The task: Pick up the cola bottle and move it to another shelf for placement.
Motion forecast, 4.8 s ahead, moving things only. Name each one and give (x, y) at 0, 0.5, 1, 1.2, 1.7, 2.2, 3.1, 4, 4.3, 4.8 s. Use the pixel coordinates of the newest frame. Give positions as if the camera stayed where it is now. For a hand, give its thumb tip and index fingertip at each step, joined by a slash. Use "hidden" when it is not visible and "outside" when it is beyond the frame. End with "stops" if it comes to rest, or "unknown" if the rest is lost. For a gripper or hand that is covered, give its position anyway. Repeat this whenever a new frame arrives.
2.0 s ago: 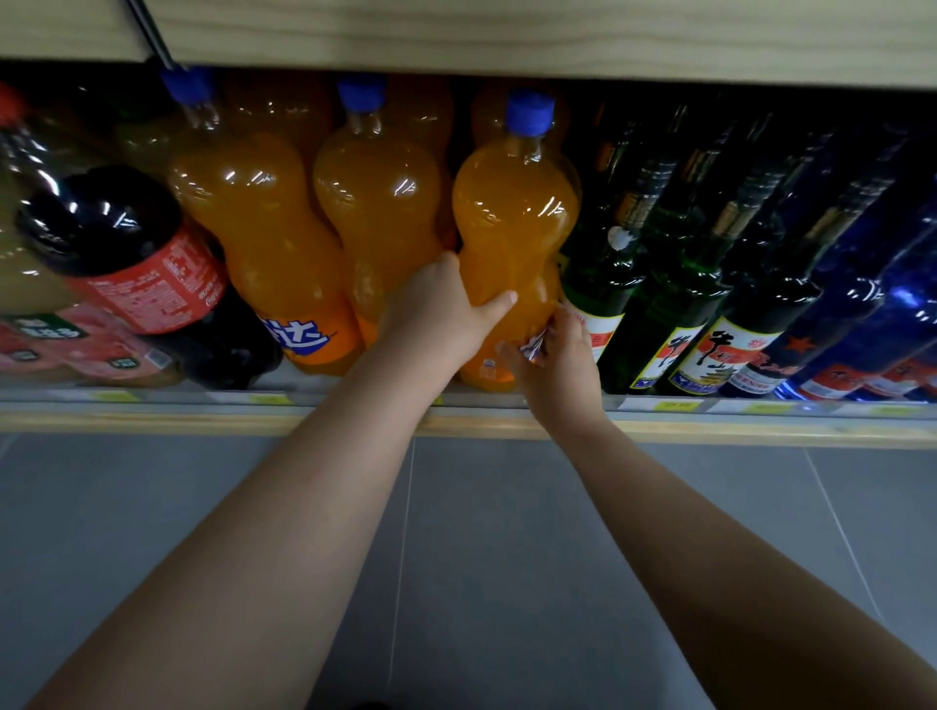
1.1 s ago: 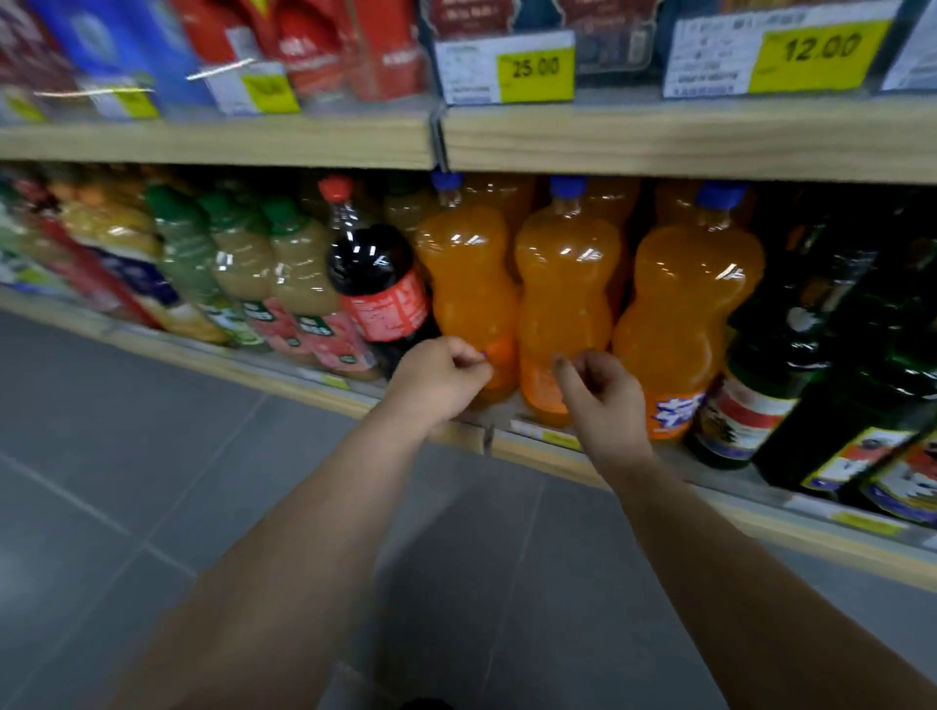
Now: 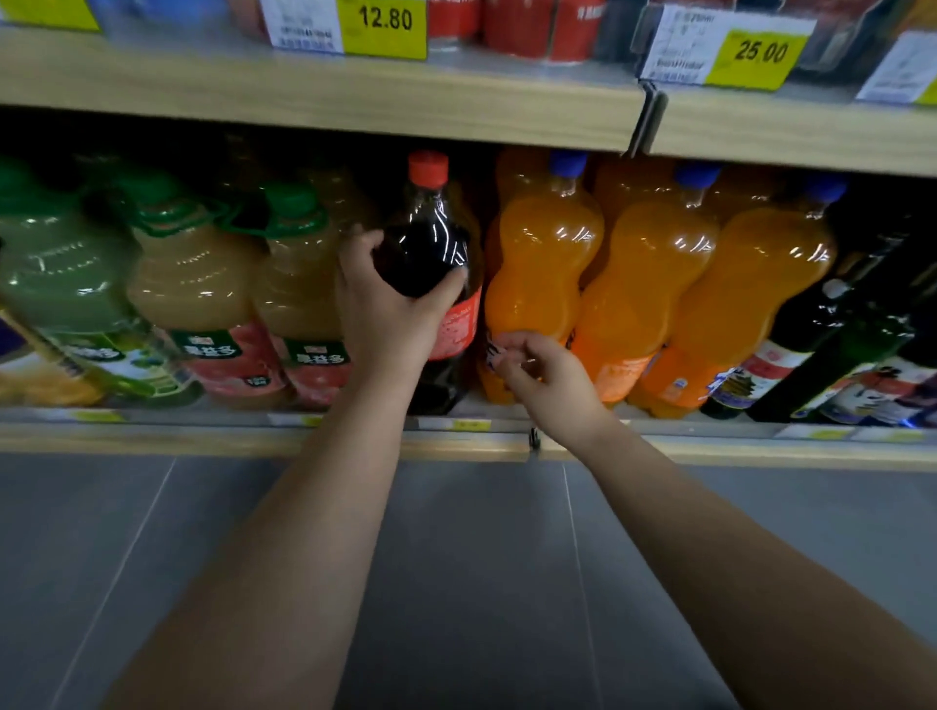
cola bottle with red label: (429, 293) (417, 308) (379, 339) (385, 338) (352, 348) (305, 480) hidden hidden hidden hidden
left hand: (459, 265)/(383, 230) (448, 252)/(401, 210) (432, 363)/(341, 313) (437, 353)/(349, 316) (333, 316)/(259, 327) (235, 412)/(215, 441) unknown
right hand: (498, 356)/(493, 338) (472, 355)/(470, 320) (404, 408)/(431, 312) (415, 407)/(434, 305) (421, 433)/(415, 316) (356, 573)/(363, 466) unknown

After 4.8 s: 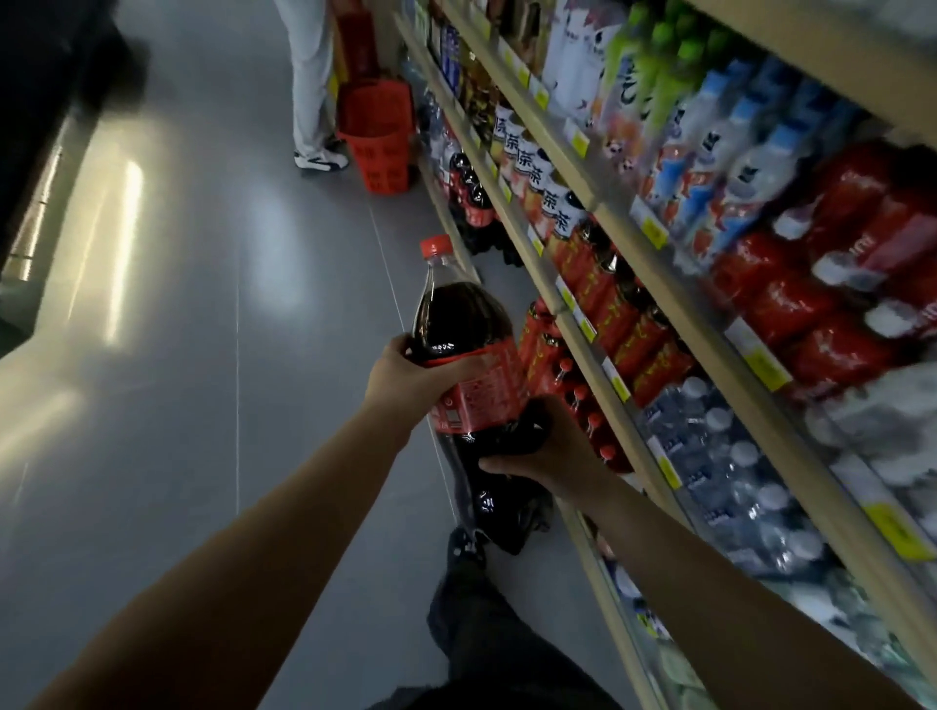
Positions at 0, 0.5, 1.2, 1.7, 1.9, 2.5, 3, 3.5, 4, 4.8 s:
cola bottle with red label: (477, 392) (395, 146) (398, 55) (429, 96) (433, 133) (452, 206) (469, 216) (476, 216) stops
left hand: (489, 360)/(443, 337) (414, 163)/(390, 169) (414, 80)/(409, 97) (440, 125)/(441, 139) (442, 162)/(444, 172) (470, 223)/(480, 219) (485, 218)/(493, 219) (479, 220)/(489, 219) (478, 224)/(485, 217) (465, 247)/(481, 242)
right hand: (480, 460)/(490, 422) (411, 238)/(427, 215) (399, 139)/(424, 129) (415, 163)/(443, 172) (415, 191)/(443, 200) (449, 245)/(465, 243) (465, 244)/(488, 249) (478, 245)/(499, 245) (478, 249)/(500, 250) (480, 256)/(490, 247)

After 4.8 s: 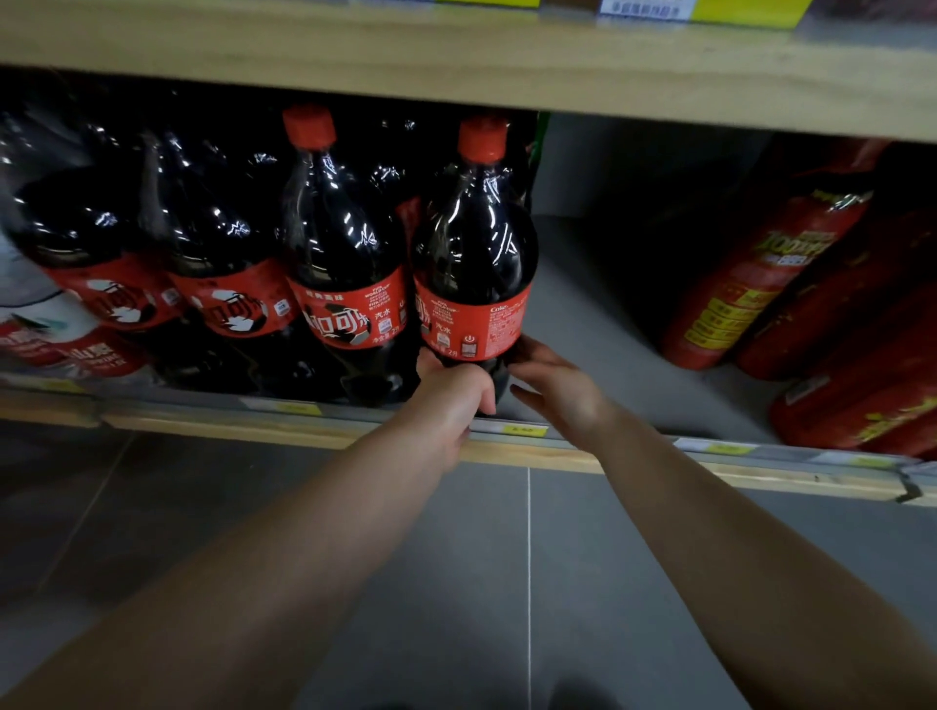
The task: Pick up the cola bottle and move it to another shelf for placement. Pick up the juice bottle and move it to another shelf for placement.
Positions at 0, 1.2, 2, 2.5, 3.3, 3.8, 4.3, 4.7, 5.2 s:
cola bottle with red label: (473, 293) (485, 262) (485, 262) hidden hidden hidden hidden hidden hidden

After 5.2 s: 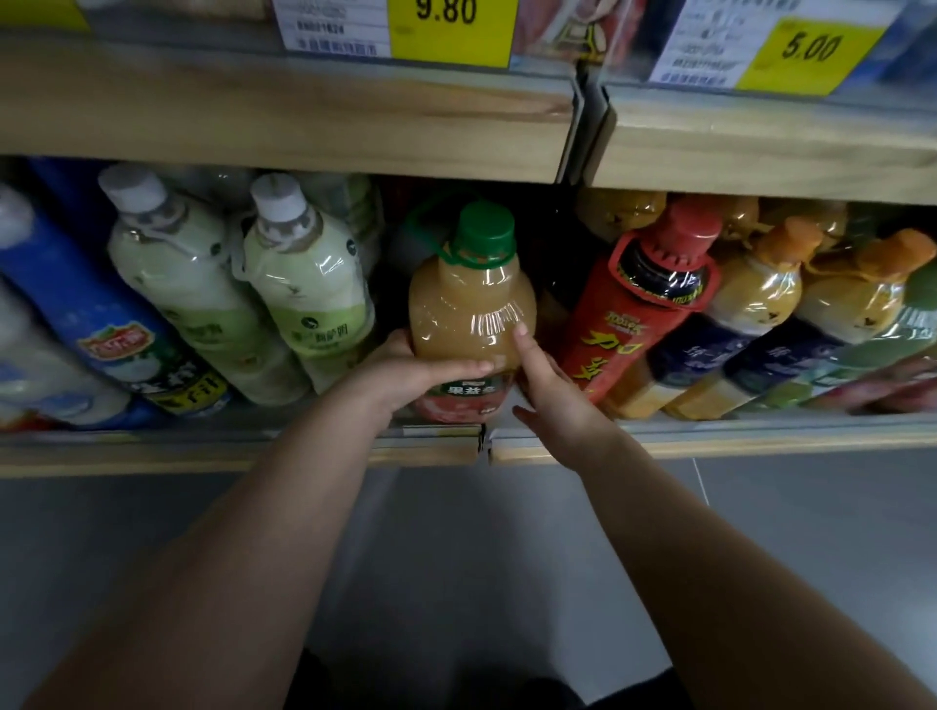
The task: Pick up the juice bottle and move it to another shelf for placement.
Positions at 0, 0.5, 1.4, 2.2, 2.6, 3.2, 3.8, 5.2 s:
peach juice bottle with green cap and handle: (471, 322) (465, 326) (675, 431) (847, 583) hidden hidden hidden outside
left hand: (500, 372)/(449, 331) (489, 404)/(444, 341) (687, 530)/(617, 422) outside/(790, 547) unknown
right hand: (509, 322)/(489, 326) (501, 355)/(486, 340) (735, 520)/(726, 468) outside/(889, 595) unknown

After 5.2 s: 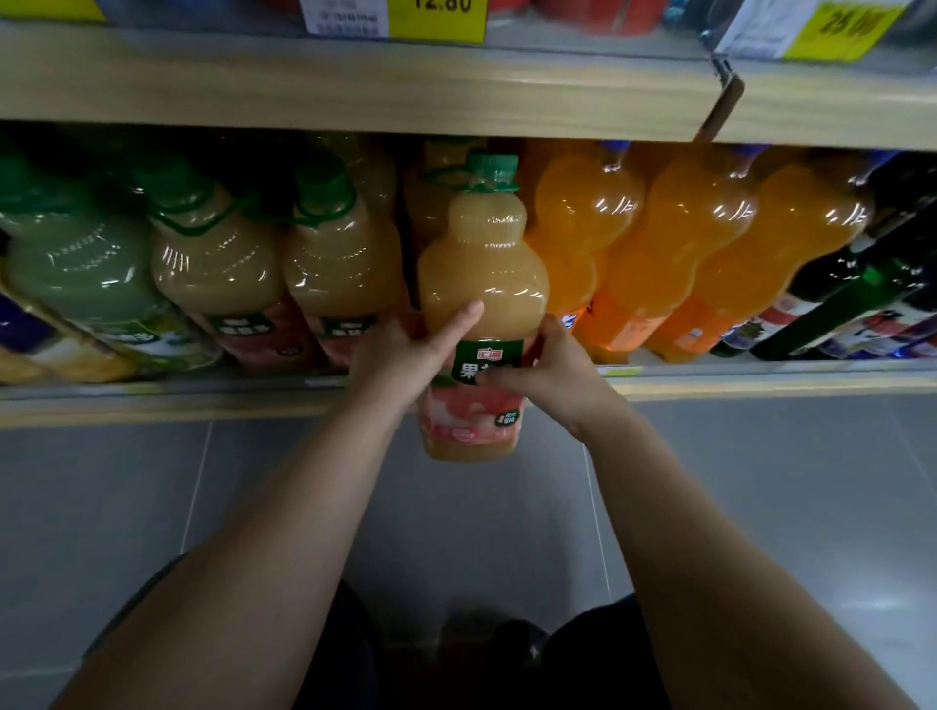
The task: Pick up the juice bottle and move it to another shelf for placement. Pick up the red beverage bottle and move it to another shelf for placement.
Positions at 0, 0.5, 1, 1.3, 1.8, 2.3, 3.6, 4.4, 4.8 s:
peach juice bottle with green cap and handle: (480, 315) (479, 273) (473, 262) (479, 263) (477, 269) (476, 279) (477, 313) stops
left hand: (482, 299)/(455, 311) (481, 276)/(439, 310) (474, 292)/(434, 289) (478, 314)/(437, 297) (455, 364)/(430, 296) (461, 353)/(434, 300) unknown
right hand: (484, 379)/(504, 328) (477, 339)/(511, 292) (458, 330)/(502, 301) (462, 329)/(496, 291) (481, 354)/(492, 310) (473, 342)/(496, 315) unknown

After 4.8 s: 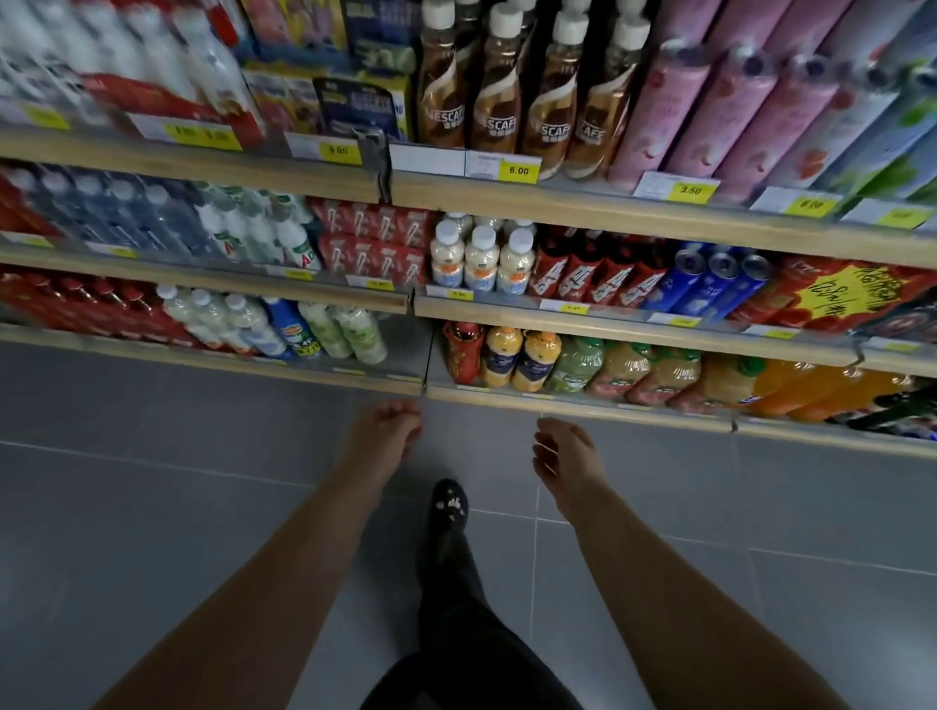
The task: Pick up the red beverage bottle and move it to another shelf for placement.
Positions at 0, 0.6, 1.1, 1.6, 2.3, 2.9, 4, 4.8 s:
red herbal tea bottle with yellow lettering: (464, 351) (464, 351) (464, 351) (460, 340) (428, 329) (409, 380) outside outside
left hand: (415, 417)/(420, 410) (432, 335)/(432, 336) (457, 353)/(453, 325) (461, 353)/(459, 319) (425, 329)/(418, 314) (405, 347)/(402, 359) outside outside
right hand: (537, 426)/(539, 429) (471, 352)/(475, 361) (453, 381)/(472, 362) (455, 371)/(476, 355) (431, 363)/(457, 341) (406, 411)/(435, 390) outside outside

